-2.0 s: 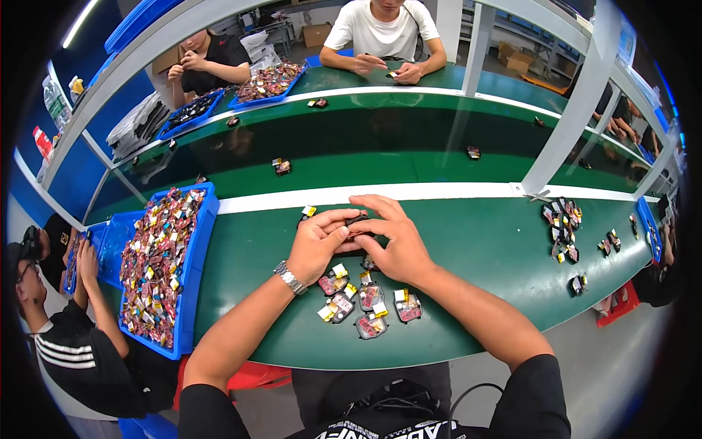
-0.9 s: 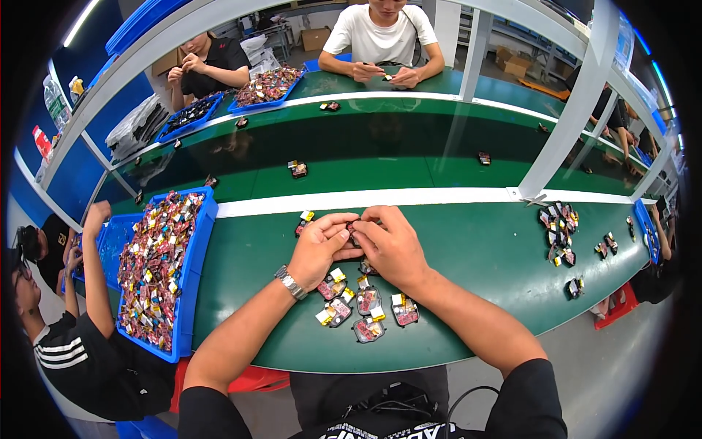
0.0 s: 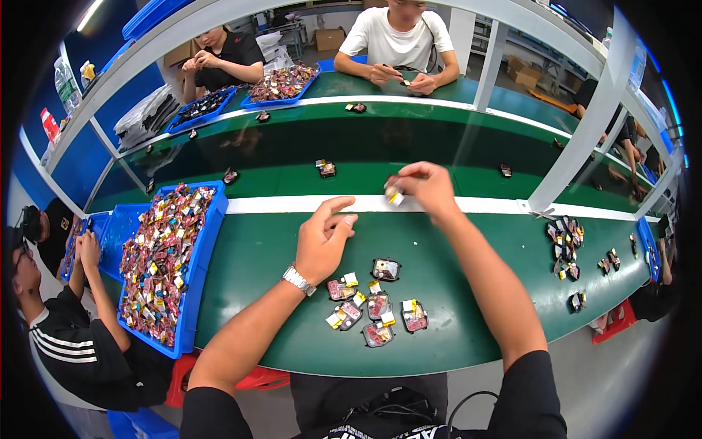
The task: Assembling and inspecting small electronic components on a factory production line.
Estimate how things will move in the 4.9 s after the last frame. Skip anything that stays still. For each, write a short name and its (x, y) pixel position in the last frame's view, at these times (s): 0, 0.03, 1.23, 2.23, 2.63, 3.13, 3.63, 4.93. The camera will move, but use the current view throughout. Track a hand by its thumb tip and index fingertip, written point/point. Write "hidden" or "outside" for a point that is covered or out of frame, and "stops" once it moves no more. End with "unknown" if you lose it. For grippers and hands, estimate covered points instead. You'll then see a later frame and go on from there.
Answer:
small black electronic module with red circuit board and battery: (394, 189) (402, 185) (509, 172) stops
small black electronic module with red circuit board and battery: (326, 168) (326, 168) (371, 233) (361, 233) stops
left hand: (348, 219)/(350, 201) (345, 218)/(348, 201) (341, 224)/(345, 224) (355, 228)/(361, 218) (357, 233)/(362, 217) (357, 238)/(366, 218) (357, 236)/(365, 218) (348, 229)/(357, 218)
right hand: (393, 187)/(395, 180) (401, 180)/(403, 175) (380, 242)/(374, 214) (374, 242)/(368, 230) (371, 242)/(371, 236) (370, 245)/(370, 241) (370, 242)/(368, 236) (363, 246)/(360, 234)

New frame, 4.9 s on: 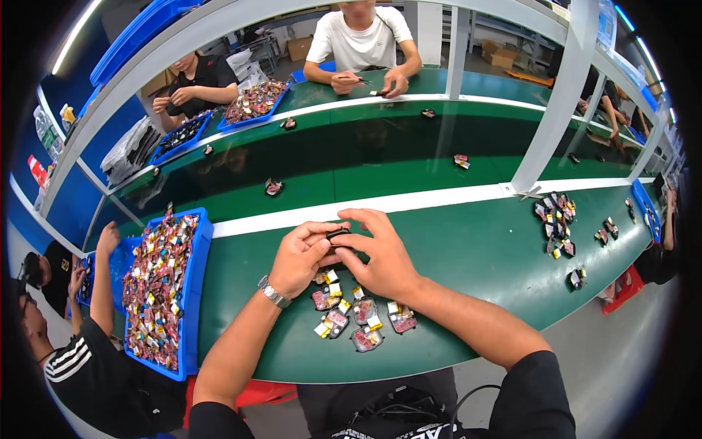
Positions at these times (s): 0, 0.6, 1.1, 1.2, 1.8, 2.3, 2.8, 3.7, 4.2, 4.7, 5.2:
right hand: (343, 253)/(337, 241) (345, 250)/(337, 240) (350, 240)/(351, 232) (349, 242)/(349, 234) (348, 243)/(349, 234) (350, 239)/(351, 228) (349, 240)/(349, 230) (350, 244)/(348, 237) stops

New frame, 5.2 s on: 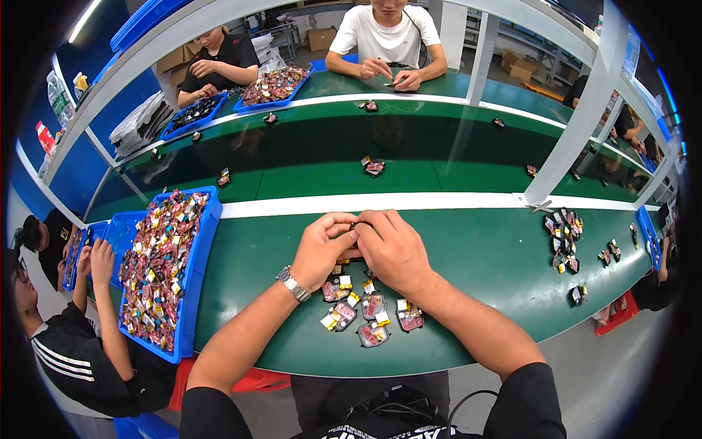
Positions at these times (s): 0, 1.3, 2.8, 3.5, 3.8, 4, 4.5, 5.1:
small black electronic module with red circuit board and battery: (358, 230) (422, 170) (457, 177) stops
small black electronic module with red circuit board and battery: (374, 167) (374, 167) (348, 244) (357, 234) stops
left hand: (354, 231)/(358, 221) (333, 224)/(340, 218) (323, 213)/(340, 217) (350, 242)/(357, 214) (352, 242)/(359, 214) (353, 244)/(361, 218) (356, 242)/(362, 221) (355, 235)/(361, 229)
right hand: (367, 239)/(367, 231) (423, 164)/(432, 165) (353, 259)/(343, 215) (376, 234)/(365, 220) (374, 242)/(367, 229) (371, 248)/(371, 239) (368, 248)/(364, 241) (369, 242)/(364, 238)

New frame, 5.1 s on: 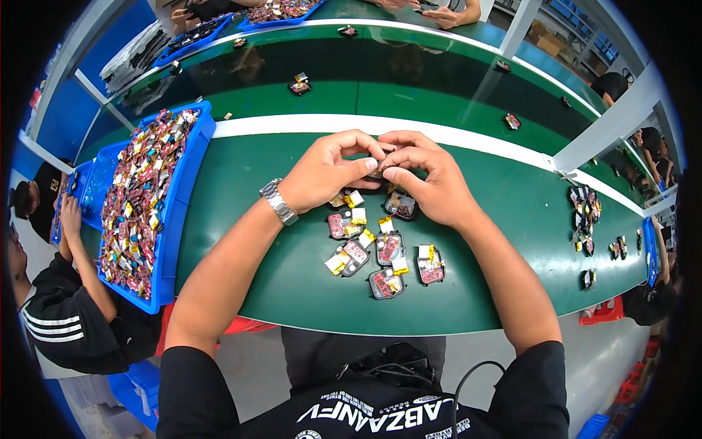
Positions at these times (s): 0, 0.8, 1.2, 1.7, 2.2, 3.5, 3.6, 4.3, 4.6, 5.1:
small black electronic module with red circuit board and battery: (380, 165) (381, 158) (381, 158) (382, 160) (385, 157) (382, 155) (381, 155) (379, 160) (380, 167) (392, 143)
left hand: (375, 162)/(382, 157) (372, 160)/(381, 137) (367, 154)/(377, 140) (368, 155)/(378, 141) (368, 152)/(377, 139) (372, 149)/(380, 135) (372, 149)/(379, 135) (375, 153)/(381, 141) (373, 154)/(376, 145) (366, 148)/(369, 130)
right hand: (390, 173)/(384, 168) (385, 172)/(386, 163) (384, 174)/(384, 162) (383, 175)/(378, 161) (386, 171)/(378, 156) (391, 161)/(391, 152) (391, 163)/(391, 153) (389, 163)/(388, 155) (387, 157)/(387, 145) (406, 134)/(406, 124)

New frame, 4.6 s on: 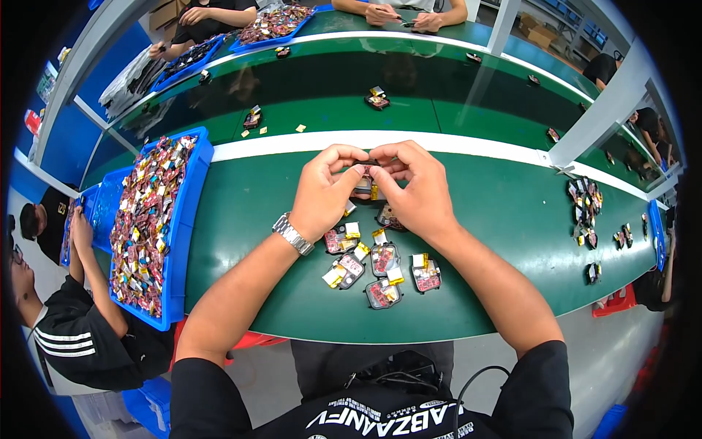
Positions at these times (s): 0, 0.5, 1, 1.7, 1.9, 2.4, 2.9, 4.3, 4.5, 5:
small black electronic module with red circuit board and battery: (367, 181) (381, 156) (443, 136) (504, 120) stops
small black electronic module with red circuit board and battery: (376, 99) (376, 99) (376, 99) (354, 189) (360, 179) (364, 180) (365, 179) (370, 179) (370, 178) (366, 171)
left hand: (363, 167)/(366, 158) (355, 163)/(358, 144) (356, 176)/(362, 166) (346, 159)/(362, 161) (357, 169)/(367, 157) (361, 179)/(369, 159) (360, 175)/(368, 160) (360, 178)/(369, 163) (360, 177)/(368, 162) (352, 173)/(360, 157)
right hand: (377, 169)/(375, 157) (395, 145)/(395, 134) (418, 93)/(428, 87) (378, 199)/(362, 158) (378, 179)/(374, 156) (377, 179)/(380, 175) (375, 185)/(374, 179) (373, 190)/(373, 183) (375, 188)/(371, 180) (373, 185)/(369, 173)

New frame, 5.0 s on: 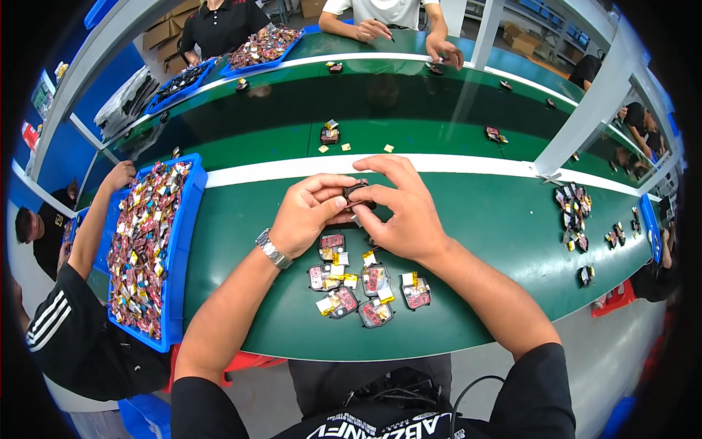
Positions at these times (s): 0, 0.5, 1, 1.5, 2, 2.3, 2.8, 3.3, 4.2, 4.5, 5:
small black electronic module with red circuit board and battery: (355, 195) (330, 197) (337, 191) (338, 193) (322, 194) (355, 196) (354, 197) (354, 198) (407, 148) (415, 143) (453, 119)
left hand: (343, 197)/(350, 180) (316, 197)/(319, 180) (320, 190)/(323, 175) (323, 190)/(324, 175) (324, 188)/(325, 172) (349, 190)/(357, 177) (347, 192)/(357, 181) (347, 193)/(356, 182) (339, 186)/(344, 167) (358, 203)/(367, 191) (352, 208)/(363, 202)
right hand: (364, 207)/(359, 197) (339, 213)/(334, 205) (342, 213)/(337, 208) (342, 213)/(337, 207) (346, 202)/(348, 196) (368, 207)/(369, 196) (366, 204)/(364, 198) (367, 203)/(365, 196) (407, 142)/(411, 136) (464, 116)/(474, 100) unknown

